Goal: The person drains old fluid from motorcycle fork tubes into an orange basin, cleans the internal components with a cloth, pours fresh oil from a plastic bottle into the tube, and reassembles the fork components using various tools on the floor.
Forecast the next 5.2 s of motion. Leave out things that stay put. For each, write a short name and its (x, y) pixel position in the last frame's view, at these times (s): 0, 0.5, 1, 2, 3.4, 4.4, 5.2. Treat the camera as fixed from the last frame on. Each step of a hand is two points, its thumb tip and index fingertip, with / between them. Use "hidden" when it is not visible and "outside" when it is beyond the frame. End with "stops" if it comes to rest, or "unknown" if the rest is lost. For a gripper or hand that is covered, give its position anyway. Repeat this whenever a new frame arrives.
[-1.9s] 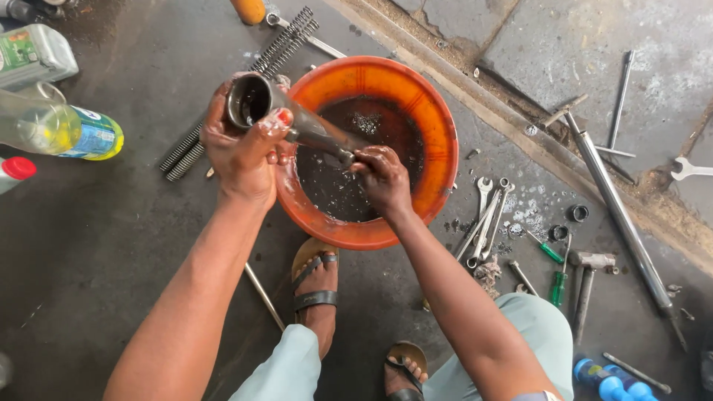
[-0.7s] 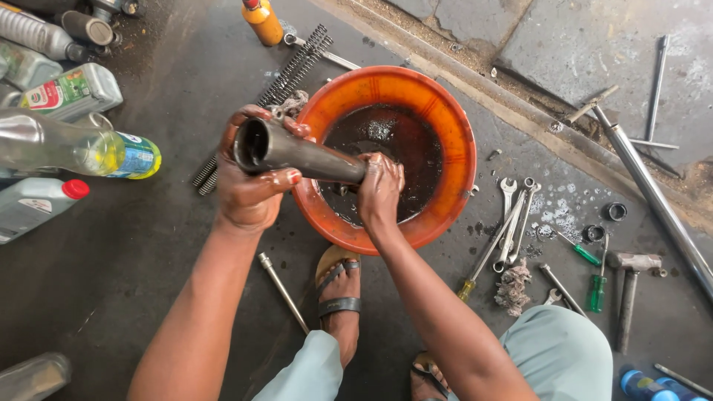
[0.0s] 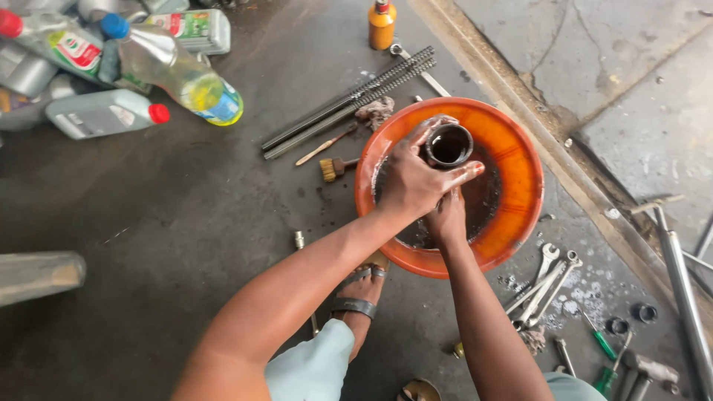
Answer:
metal outer fork tube: (448, 156) (448, 187) (446, 187) (463, 198) (449, 125) (509, 144) (497, 171)
left hand: (478, 170)/(454, 131) (472, 227)/(482, 188) (460, 245)/(490, 218) (450, 223)/(471, 204) (478, 67)/(473, 45) (323, 62)/(312, 47) (316, 116)/(310, 93)
right hand: (429, 188)/(439, 174) (440, 196)/(452, 166) (473, 194)/(456, 194) (468, 182)/(454, 190) (424, 193)/(479, 144) (482, 167)/(510, 135) (493, 176)/(513, 160)

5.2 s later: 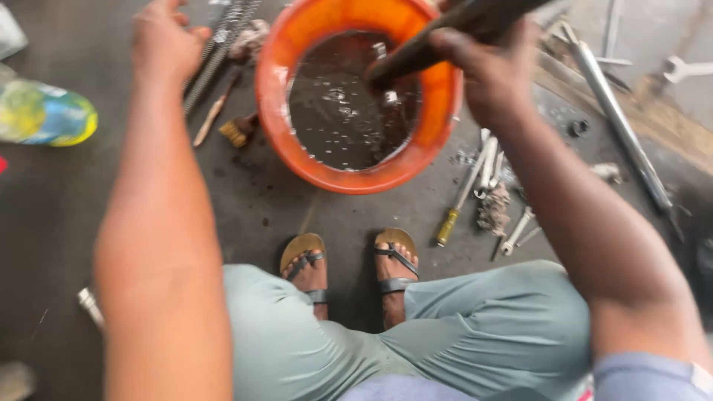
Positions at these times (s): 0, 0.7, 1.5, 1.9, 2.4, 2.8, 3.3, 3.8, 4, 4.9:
metal outer fork tube: (451, 33) (504, 30) (377, 87) (380, 94) (386, 116) (368, 97) (393, 114) (380, 101) stops
large clear plastic bottle of yellow liquid: (33, 111) (33, 111) (33, 111) (33, 111) (33, 111) outside outside outside (36, 35) (36, 35)
left hand: (204, 36)/(179, 4) (199, 32)/outside (194, 38)/(176, 1) (333, 52)/(335, 14) outside outside outside outside outside (0, 92)/outside
right hand: (449, 41)/(466, 12) (521, 12)/(514, 15) (379, 109)/(393, 74) (375, 121)/(396, 71) (371, 118)/(397, 73) (352, 115)/(377, 56) (384, 106)/(409, 56) (390, 105)/(419, 58) (392, 105)/(416, 62) (390, 93)/(386, 71)

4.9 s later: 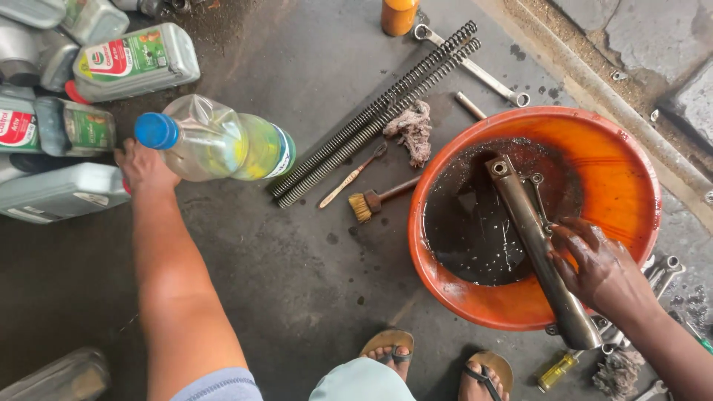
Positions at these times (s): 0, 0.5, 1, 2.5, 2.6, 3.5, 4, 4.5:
metal outer fork tube: (537, 247) (537, 247) (537, 247) (547, 282) (543, 281) (607, 292) outside outside
small grey squeeze bottle: hidden (316, 269) (600, 333) (688, 317) (693, 314) outside outside outside
dark blue nozzle cap: hidden hidden hidden (614, 307) (614, 299) outside outside outside
grey oil bottle with red cap: (61, 192) (189, 323) stops
left hand: (182, 156)/(159, 132) (326, 291)/(309, 247) (609, 384)/(639, 309) (538, 294)/(558, 274) (532, 288)/(550, 271) (622, 366)/(683, 344) outside outside
right hand: (553, 257)/(554, 234) (516, 298)/(517, 259) (585, 342)/(642, 293) (635, 338)/(687, 302) (637, 332)/(688, 299) outside outside outside

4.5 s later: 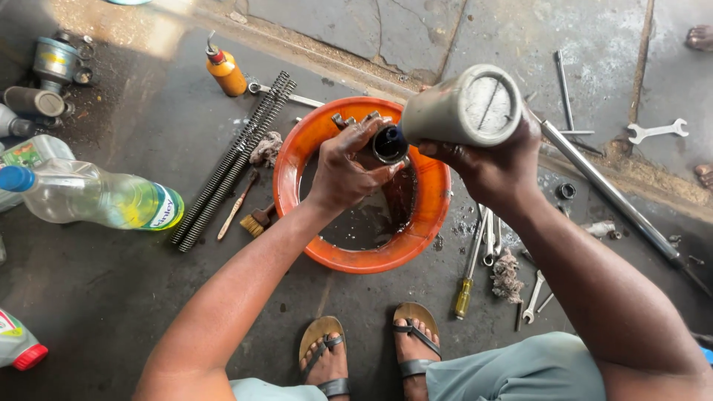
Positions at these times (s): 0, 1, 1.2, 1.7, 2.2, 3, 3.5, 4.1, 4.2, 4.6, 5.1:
metal outer fork tube: (377, 145) (370, 185) (368, 209) (363, 223) (365, 225) (372, 225) stops
small grey squeeze bottle: (462, 109) (486, 93) (461, 104) (434, 128) (408, 167) (376, 197) (365, 193) (365, 193) (363, 194) (360, 196) (260, 269)
dark blue nozzle cap: (394, 136) (440, 131) (428, 145) (415, 166) (428, 198) (396, 194) (388, 188) (391, 184) (389, 185) (399, 187) (436, 248)
left hand: (398, 163)/(385, 118) (397, 237)/(413, 206) (389, 270)/(411, 248) (365, 303)/(399, 288) (373, 311)/(393, 276) (381, 221)/(374, 187) (371, 215)/(359, 179) (368, 216)/(356, 183) (367, 217)/(357, 185) (356, 221)/(344, 192) (285, 292)/(255, 258)
right hand: (424, 148)/(455, 91) (454, 117)/(485, 83) (431, 137)/(463, 99) (416, 154)/(432, 127) (411, 170)/(415, 177) (388, 203)/(383, 183) (387, 177)/(390, 171) (379, 193)/(380, 181) (380, 190)/(384, 181) (396, 196)/(395, 190) (447, 253)/(434, 245)

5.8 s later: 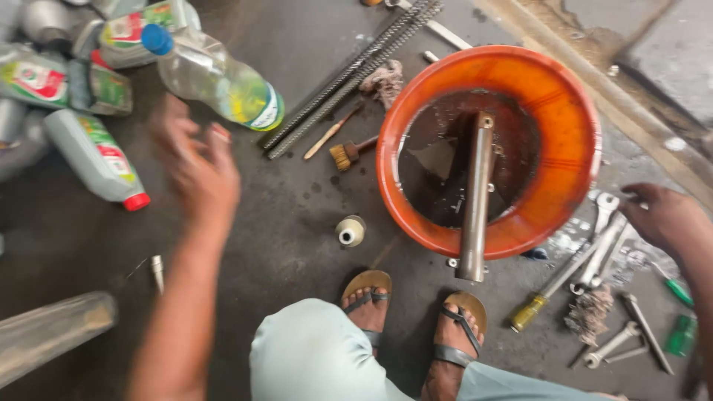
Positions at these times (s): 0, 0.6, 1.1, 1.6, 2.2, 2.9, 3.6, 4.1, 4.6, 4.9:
large clear plastic bottle of yellow liquid: (217, 80) (217, 80) (280, 55) (347, 132) (316, 156) (332, 140) (338, 126) (540, 117) (680, 280) (689, 317)
round blue bottle cap: (157, 39) (187, 24) (221, 7) (331, 93) (332, 109) (332, 120) (198, 47) (286, 216) (312, 236) (312, 236)
small grey squeeze bottle: (350, 232) (350, 232) (350, 232) (350, 232) (350, 232) (350, 232) (350, 232) (350, 232) (367, 242) (365, 223)
right hand: (617, 207)/(623, 192) (666, 191)/(670, 169) (369, 196)/(408, 61) (335, 182)/(377, 84) (316, 190)/(342, 122) (322, 178)/(359, 114) (326, 171)/(370, 97) (527, 172)/(540, 144) (591, 263)/(639, 239) (632, 330)/(705, 319)

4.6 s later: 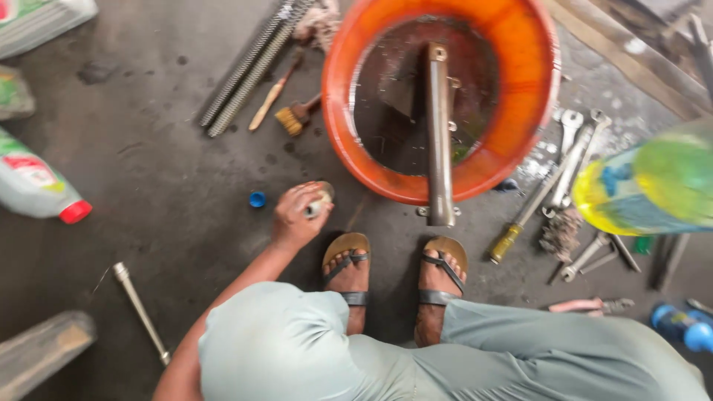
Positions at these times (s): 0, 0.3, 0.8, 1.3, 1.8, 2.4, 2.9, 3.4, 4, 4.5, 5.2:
large clear plastic bottle of yellow liquid: (657, 184) (661, 220) (639, 244) (549, 219) (596, 216) (615, 215) (622, 216) (626, 217) (632, 217) stops
small grey squeeze bottle: (317, 200) (357, 167) (406, 170) (517, 121) (507, 116) (495, 121) (492, 119) (491, 120) (487, 118) (485, 119) (481, 120)
left hand: (328, 205)/(319, 189) (308, 189)/(294, 165) (310, 193)/(302, 171) (479, 141)/(490, 104) (498, 137)/(510, 104) (495, 135)/(504, 105) (492, 133)/(502, 105) (492, 132)/(501, 106) (491, 131)/(499, 105) stops
right hand: (565, 180)/(615, 145) (607, 242)/(680, 219) (607, 264)/(679, 220) (559, 228)/(541, 150) (583, 220)/(571, 152) (591, 216)/(586, 145) (590, 215)/(586, 146) (595, 215)/(590, 144) (593, 214)/(599, 137) (593, 214)/(597, 136) (595, 215)/(598, 144)

